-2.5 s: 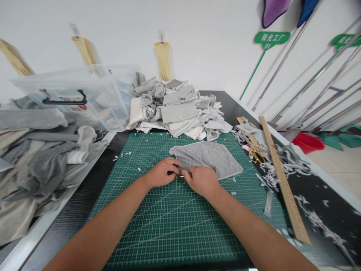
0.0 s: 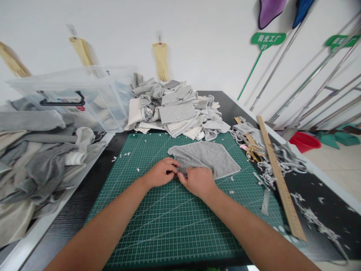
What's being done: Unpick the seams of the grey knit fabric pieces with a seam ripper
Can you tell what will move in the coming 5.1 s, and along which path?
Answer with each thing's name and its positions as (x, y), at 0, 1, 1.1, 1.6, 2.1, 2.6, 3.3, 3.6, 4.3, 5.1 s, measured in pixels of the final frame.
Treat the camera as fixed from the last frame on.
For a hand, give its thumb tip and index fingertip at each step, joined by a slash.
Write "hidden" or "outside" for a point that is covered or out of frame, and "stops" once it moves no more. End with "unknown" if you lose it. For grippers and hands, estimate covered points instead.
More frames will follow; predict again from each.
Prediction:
grey knit fabric piece with white edging: (203, 159) (199, 161) (198, 161) (188, 168) (187, 168) (188, 170) (187, 171) (186, 172) (179, 171) (174, 165)
blue-handled thread snips: (182, 175) (200, 158) (201, 159) (197, 164) (197, 162) (199, 162) (197, 163) (196, 164) (193, 168) (191, 171)
left hand: (173, 173)/(179, 176) (180, 176)/(183, 166) (182, 179)/(183, 168) (178, 169)/(181, 165) (173, 166)/(177, 159) (178, 172)/(182, 165) (183, 178)/(177, 172) (182, 175)/(176, 173) (177, 167)/(170, 172) (179, 167)/(180, 157)
right hand: (179, 173)/(190, 174) (197, 157)/(200, 163) (194, 159)/(199, 162) (197, 163)/(200, 166) (198, 162)/(196, 154) (202, 162)/(201, 161) (199, 164)/(196, 159) (198, 164)/(195, 158) (194, 168)/(189, 163) (193, 171)/(186, 167)

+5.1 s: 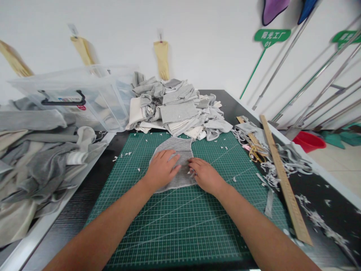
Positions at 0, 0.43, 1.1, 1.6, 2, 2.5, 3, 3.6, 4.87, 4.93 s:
grey knit fabric piece with white edging: (175, 165) (172, 160) (172, 159) (172, 160) (172, 160) (169, 157) (168, 157) (168, 156) (164, 159) (164, 159)
blue-handled thread snips: (192, 172) (193, 170) (196, 167) (197, 167) (197, 166) (197, 159) (202, 168) (198, 173) (200, 168) (200, 167)
left hand: (180, 167)/(181, 157) (181, 179)/(184, 162) (180, 181)/(182, 161) (180, 178)/(182, 162) (179, 178)/(181, 162) (177, 172)/(180, 157) (183, 176)/(187, 175) (184, 179)/(188, 176) (186, 180)/(187, 174) (187, 181)/(188, 169)
right hand: (195, 172)/(187, 167) (196, 170)/(188, 163) (197, 168)/(195, 160) (196, 168)/(195, 161) (195, 168)/(195, 162) (197, 162)/(197, 161) (203, 164)/(207, 171) (200, 169)/(205, 173) (201, 165)/(205, 172) (202, 164)/(206, 171)

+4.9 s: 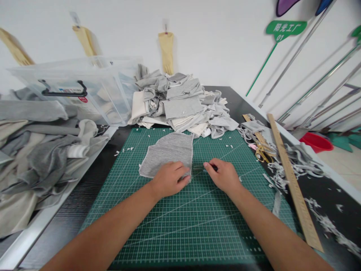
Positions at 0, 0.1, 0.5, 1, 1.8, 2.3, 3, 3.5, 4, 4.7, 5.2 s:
grey knit fabric piece with white edging: (168, 156) (168, 156) (166, 156) (101, 162) (107, 158) stops
light grey knit fabric piece: (183, 108) (183, 108) (183, 108) (183, 108) (183, 108) (187, 128) (196, 181) (190, 171) (170, 168) (171, 169) (172, 171)
blue-handled thread snips: (204, 166) (204, 166) (205, 166) (206, 166) (207, 165) (208, 164) (220, 154) (224, 155) (221, 157) (211, 174) (232, 164)
left hand: (189, 178)/(190, 172) (191, 179)/(192, 167) (181, 171)/(181, 171) (119, 134)/(105, 138) unknown
right hand: (206, 163)/(210, 170) (207, 163)/(210, 170) (207, 162)/(211, 170) (208, 162)/(211, 170) (210, 161)/(212, 169) (211, 160)/(213, 168) (213, 156)/(217, 160) (217, 154)/(218, 161) (217, 153)/(211, 156) (206, 176)/(198, 176) (225, 159)/(209, 164)

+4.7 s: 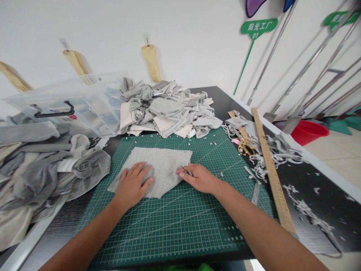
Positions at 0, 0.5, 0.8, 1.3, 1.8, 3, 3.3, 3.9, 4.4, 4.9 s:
light grey knit fabric piece: (153, 172) (155, 173) (155, 173) (155, 173) (161, 177) stops
blue-handled thread snips: (187, 172) (200, 160) (203, 156) (198, 157) (199, 154) (197, 157) (198, 158) (195, 163) stops
left hand: (151, 178)/(152, 167) (151, 178)/(152, 167) (152, 180)/(155, 168) (184, 187)/(185, 168) (177, 214)/(187, 184) (178, 198)/(185, 183) stops
right hand: (181, 174)/(177, 175) (193, 156)/(182, 163) (197, 150)/(190, 157) (195, 156)/(194, 158) (197, 155)/(197, 154) (194, 159)/(195, 162) (195, 159)/(197, 162) (191, 166)/(194, 165) (195, 164)/(196, 165) (196, 163)/(198, 165)

